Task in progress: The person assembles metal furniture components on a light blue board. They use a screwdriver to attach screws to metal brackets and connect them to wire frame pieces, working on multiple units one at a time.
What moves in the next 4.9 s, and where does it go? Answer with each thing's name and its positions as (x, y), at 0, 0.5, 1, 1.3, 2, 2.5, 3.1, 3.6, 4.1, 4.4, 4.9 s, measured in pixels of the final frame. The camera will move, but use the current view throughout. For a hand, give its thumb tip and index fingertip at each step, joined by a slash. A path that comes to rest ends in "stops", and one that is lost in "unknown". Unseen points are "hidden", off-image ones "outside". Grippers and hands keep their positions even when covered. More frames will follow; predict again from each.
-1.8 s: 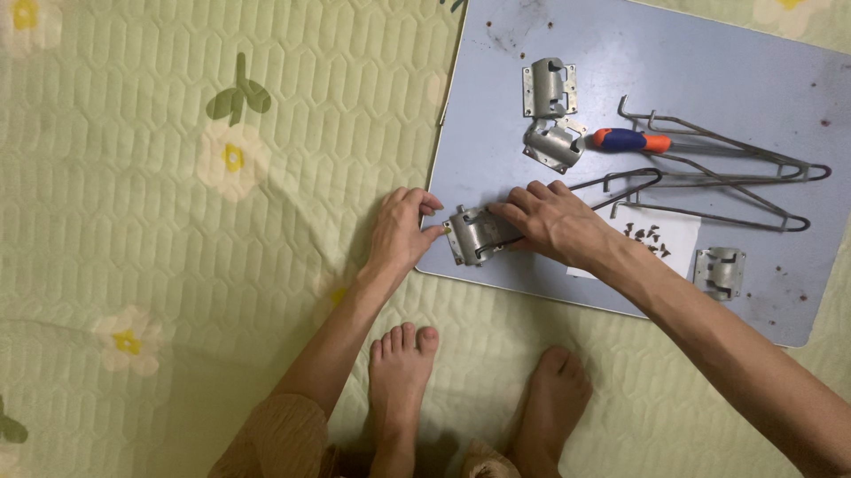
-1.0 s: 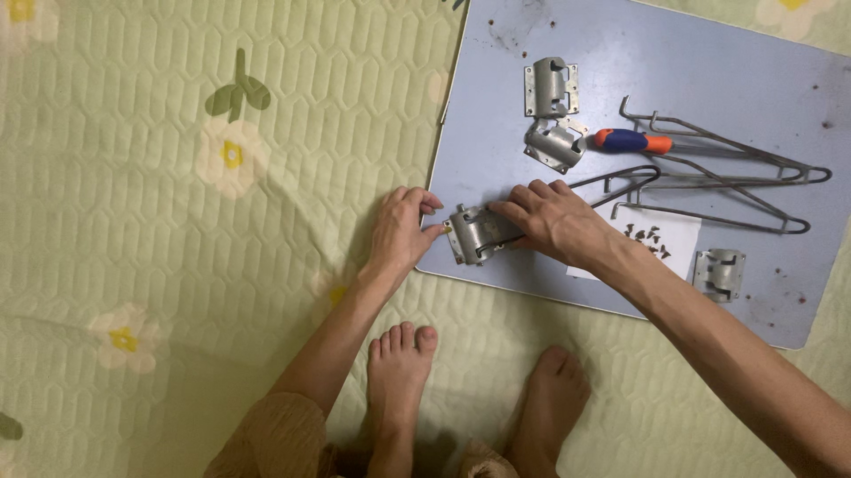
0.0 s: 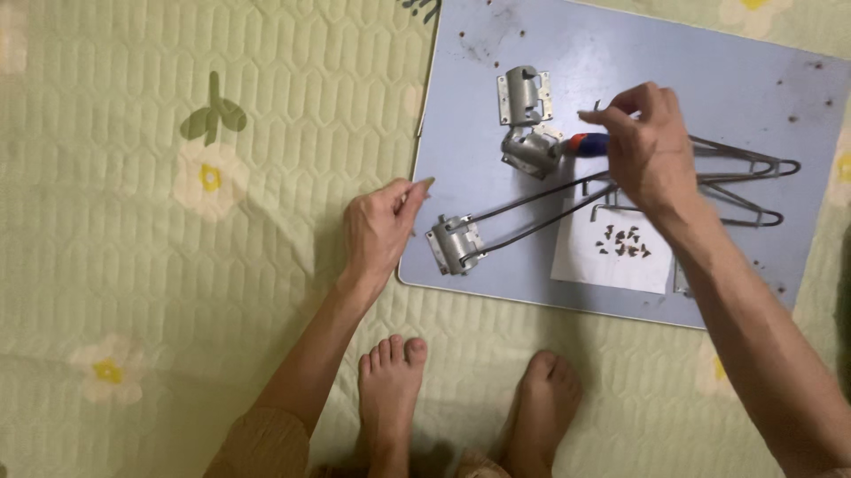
orange and blue screwdriver: (593, 145) (581, 145) (661, 84) (819, 183) (747, 272) (749, 281) (769, 248) (747, 238) (744, 235) (741, 235) (741, 227)
left hand: (419, 201)/(415, 207) (470, 188)/(468, 175) (500, 197)/(488, 201) (568, 239)/(566, 224) (574, 240)/(589, 231) (570, 253)/(583, 248) (555, 263)/(575, 248) (557, 261)/(572, 250) stops
right hand: (603, 135)/(584, 121) (588, 151)/(586, 136) (641, 110)/(661, 71) (846, 183)/outside (738, 288)/(784, 279) (719, 290)/(771, 276) (770, 244)/(772, 244) (756, 225)/(746, 233) (753, 223)/(746, 231) (752, 224)/(745, 231) (745, 212)/(745, 218)

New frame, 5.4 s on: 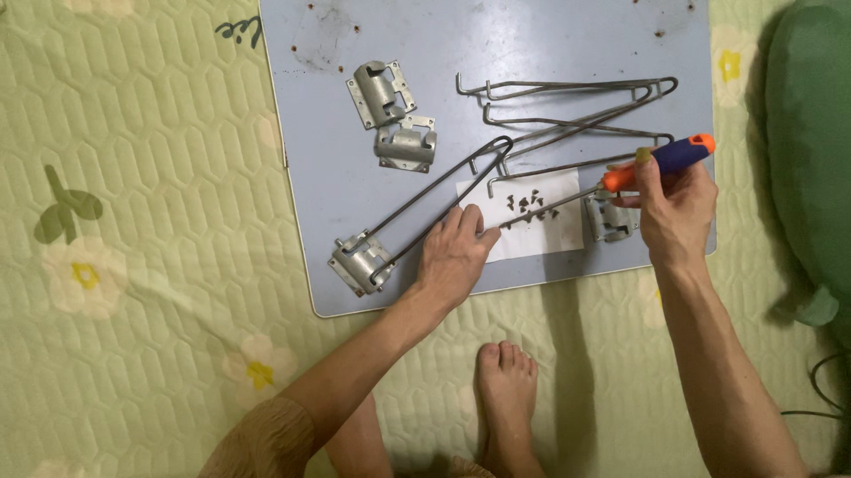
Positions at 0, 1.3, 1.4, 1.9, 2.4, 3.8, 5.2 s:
orange and blue screwdriver: (629, 177) (636, 174) (638, 174) (629, 168) (358, 210) (326, 237) (301, 258)
small dark screw: (500, 228) (501, 227) (504, 226) (476, 226) hidden hidden hidden
left hand: (482, 245)/(493, 235) (505, 234)/(500, 218) (504, 232)/(501, 217) (437, 230)/(432, 204) (322, 256)/(318, 212) (325, 264)/(305, 221) (317, 262)/(289, 247)
right hand: (645, 153)/(644, 156) (657, 148)/(638, 165) (658, 149)/(643, 163) (654, 136)/(645, 143) (349, 213)/(349, 175) (310, 263)/(299, 225) (278, 290)/(295, 247)

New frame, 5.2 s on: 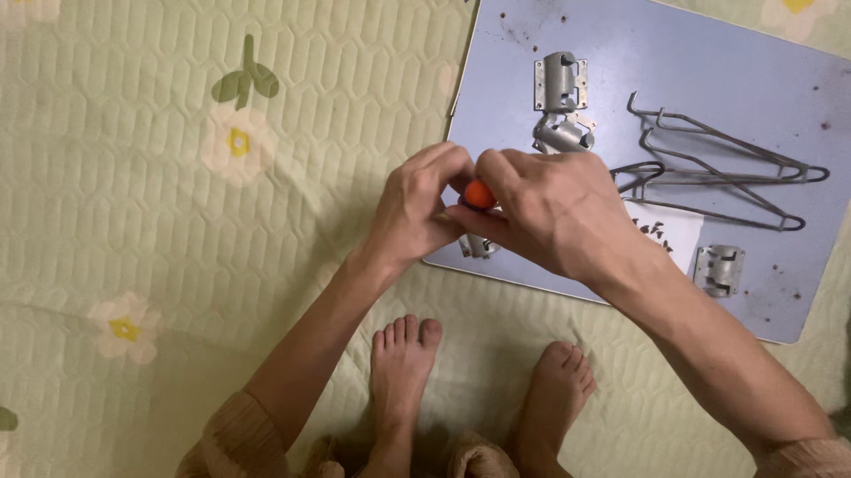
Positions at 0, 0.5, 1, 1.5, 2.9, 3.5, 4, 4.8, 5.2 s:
orange and blue screwdriver: (477, 195) (472, 214) (468, 187) hidden hidden (480, 211) (491, 200) (474, 196) (472, 200)
left hand: (476, 206)/(463, 182) (471, 227)/(473, 187) (458, 222)/(470, 186) (479, 220)/(462, 181) (475, 228)/(454, 195) (484, 225)/(473, 191) (477, 225)/(478, 193) (476, 209)/(465, 186) (475, 213)/(457, 196)
right hand: (458, 214)/(488, 181) (449, 253)/(453, 179) (486, 214)/(461, 204) (466, 210)/(480, 183) (477, 210)/(485, 192) (481, 222)/(510, 193) (500, 218)/(456, 195) (476, 237)/(457, 178) (527, 240)/(506, 169)

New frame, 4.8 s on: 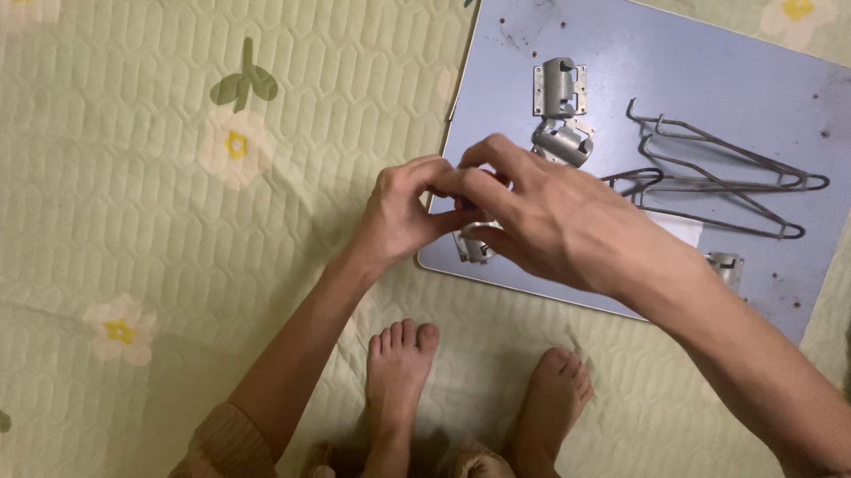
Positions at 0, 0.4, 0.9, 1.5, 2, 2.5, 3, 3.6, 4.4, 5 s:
orange and blue screwdriver: (469, 200) (469, 204) (486, 218) (481, 215) (477, 212) (474, 228) (466, 234) (475, 239) (470, 230) (464, 230)
left hand: (473, 213)/(461, 190) (472, 217)/(453, 200) (481, 231)/(479, 207) (469, 229)/(463, 200) (482, 231)/(468, 204) (467, 239)/(465, 217) (468, 243)/(463, 220) (463, 246)/(465, 220) (455, 242)/(468, 214) (467, 246)/(461, 218)
right hand: (470, 241)/(452, 183) (524, 244)/(503, 173) (493, 234)/(474, 195) (475, 222)/(455, 193) (469, 238)/(508, 210) (462, 216)/(525, 230) (502, 247)/(454, 212) (470, 268)/(495, 235) (464, 249)/(500, 225) (468, 258)/(447, 210)

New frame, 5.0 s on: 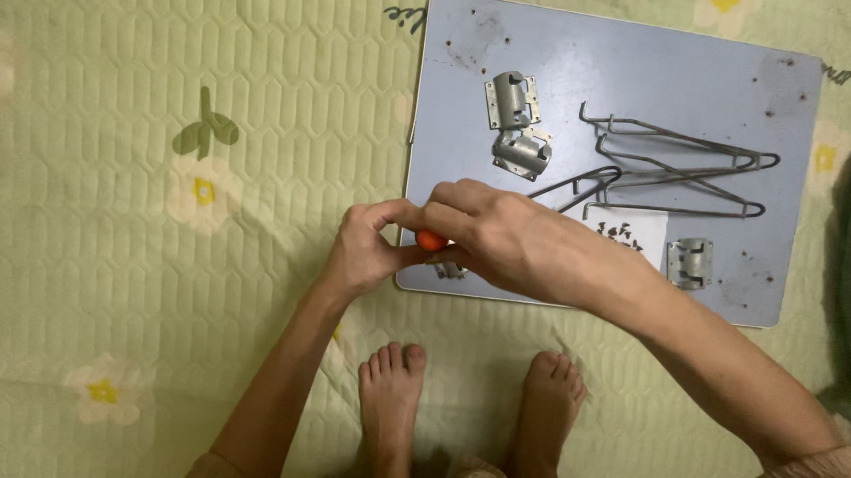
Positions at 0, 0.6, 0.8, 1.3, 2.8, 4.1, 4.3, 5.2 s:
orange and blue screwdriver: (429, 239) (426, 242) (441, 240) hidden (686, 229) (738, 282) (734, 281) (759, 283)
small dark screw: (596, 241) (596, 241) (596, 241) (596, 241) (596, 241) (596, 241) (601, 244) (623, 240)
left hand: (437, 254)/(429, 228) (429, 257)/(433, 220) (428, 251)/(434, 218) (446, 253)/(431, 235) (661, 257)/(679, 220) (591, 254)/(603, 238) (590, 254)/(602, 239) (605, 250)/(612, 226)
right hand: (432, 264)/(408, 221) (424, 262)/(444, 228) (426, 237)/(459, 224) (456, 254)/(419, 233) (693, 220)/(732, 203) (774, 281)/(797, 283) (767, 282)/(793, 279) (809, 280)/(827, 289)

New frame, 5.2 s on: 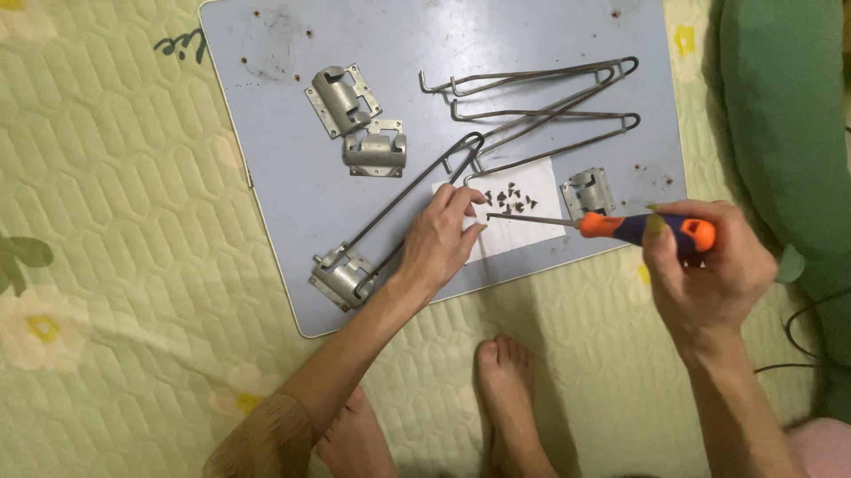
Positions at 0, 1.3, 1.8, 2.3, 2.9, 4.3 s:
orange and blue screwdriver: (614, 227) (644, 215) (641, 214) (583, 205) (369, 276) (351, 283)
small dark screw: (488, 216) (477, 206) (474, 208) (436, 206) hidden hidden
left hand: (481, 227)/(479, 202) (472, 213)/(468, 204) (469, 212)/(468, 205) (426, 208)/(411, 186) (338, 282)/(351, 252) (332, 296)/(342, 264)
right hand: (653, 214)/(673, 215) (718, 198)/(713, 203) (708, 200)/(712, 201) (636, 201)/(651, 188) (366, 276)/(378, 250) (344, 286)/(356, 261)

